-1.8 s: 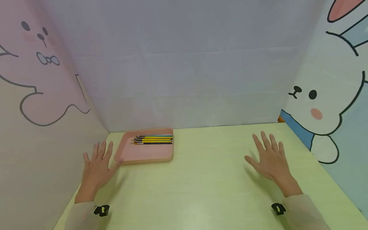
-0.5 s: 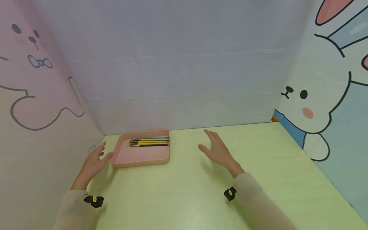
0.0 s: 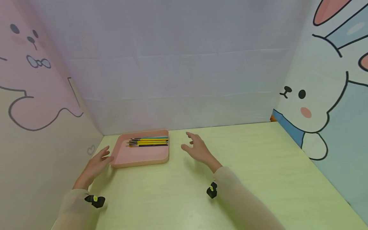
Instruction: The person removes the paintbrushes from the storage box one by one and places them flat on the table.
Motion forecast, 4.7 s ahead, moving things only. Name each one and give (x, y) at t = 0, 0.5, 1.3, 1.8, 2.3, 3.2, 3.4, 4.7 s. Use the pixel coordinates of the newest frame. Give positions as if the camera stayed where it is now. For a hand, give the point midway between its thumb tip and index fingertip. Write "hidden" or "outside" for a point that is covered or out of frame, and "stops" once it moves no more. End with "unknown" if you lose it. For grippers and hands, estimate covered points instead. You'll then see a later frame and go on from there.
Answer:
pink plastic tray: (141, 149) (141, 149) (141, 149) (141, 149) (142, 150) (154, 152) (157, 152) (177, 155)
thin black paintbrush: (148, 146) (148, 146) (148, 146) (149, 145) (150, 146) (160, 148) (163, 148) (182, 151)
yellow flat paintbrush: (148, 144) (148, 144) (148, 144) (149, 144) (149, 144) (160, 146) (163, 147) (181, 149)
left hand: (110, 150) (110, 154) (111, 155) (112, 155) (113, 156) (125, 159) (129, 159) (147, 162)
right hand: (183, 139) (173, 145) (169, 149) (166, 150) (168, 150) (182, 152) (185, 152) (205, 155)

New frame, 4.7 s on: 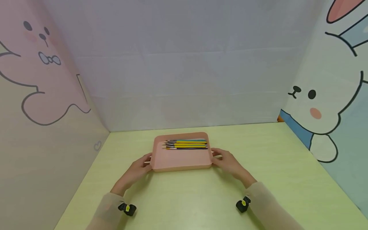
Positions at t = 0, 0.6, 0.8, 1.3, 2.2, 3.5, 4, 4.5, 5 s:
pink plastic tray: (182, 153) (188, 153) (191, 154) (193, 155) stops
thin black paintbrush: (187, 149) (193, 150) (195, 150) (197, 152) (199, 153) (198, 153) (198, 153) (198, 154) (198, 157)
yellow flat paintbrush: (186, 147) (192, 148) (194, 148) (195, 149) (195, 151) (192, 151) stops
left hand: (152, 159) (158, 160) (161, 160) (163, 162) (164, 163) (166, 162) (167, 163) unknown
right hand: (210, 154) (217, 155) (220, 156) (222, 159) (225, 158) (198, 151) (195, 153) (195, 155) (196, 157)

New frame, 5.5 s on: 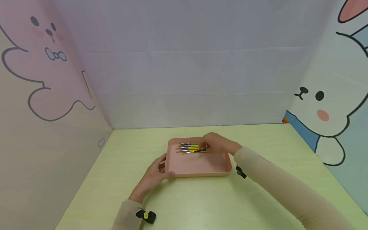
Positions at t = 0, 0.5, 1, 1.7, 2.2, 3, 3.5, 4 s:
thin black paintbrush: (204, 150) (228, 138) (249, 134) (255, 142) stops
right hand: (202, 150) (224, 138) (246, 135) (253, 142) (253, 145) (250, 141) (236, 136) (219, 136)

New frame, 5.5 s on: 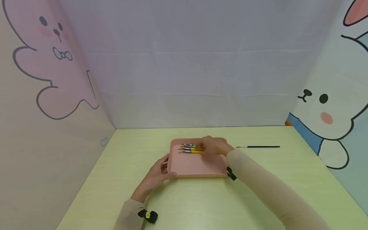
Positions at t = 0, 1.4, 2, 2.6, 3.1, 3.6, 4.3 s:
yellow flat paintbrush: (200, 152) (207, 144) (239, 135) (255, 139) (263, 144) (261, 148) (259, 148)
right hand: (198, 151) (206, 143) (235, 136) (250, 141) (257, 146) (255, 149) (255, 149)

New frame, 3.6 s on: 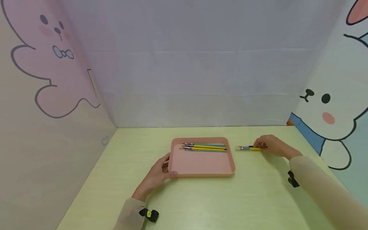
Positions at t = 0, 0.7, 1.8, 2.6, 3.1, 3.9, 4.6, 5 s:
right hand: (256, 149) (256, 149) (242, 140) (216, 140) (208, 147) (204, 154) stops

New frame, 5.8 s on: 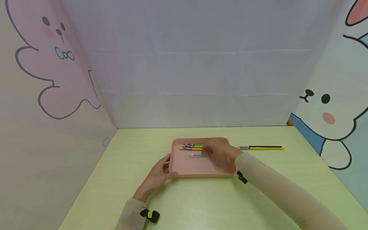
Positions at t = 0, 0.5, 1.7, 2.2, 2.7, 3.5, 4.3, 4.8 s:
thin teal paintbrush: (206, 155) (218, 145) (259, 148) stops
right hand: (205, 155) (217, 145) (257, 149) (261, 150) (260, 152) (258, 149) (235, 139) (222, 138)

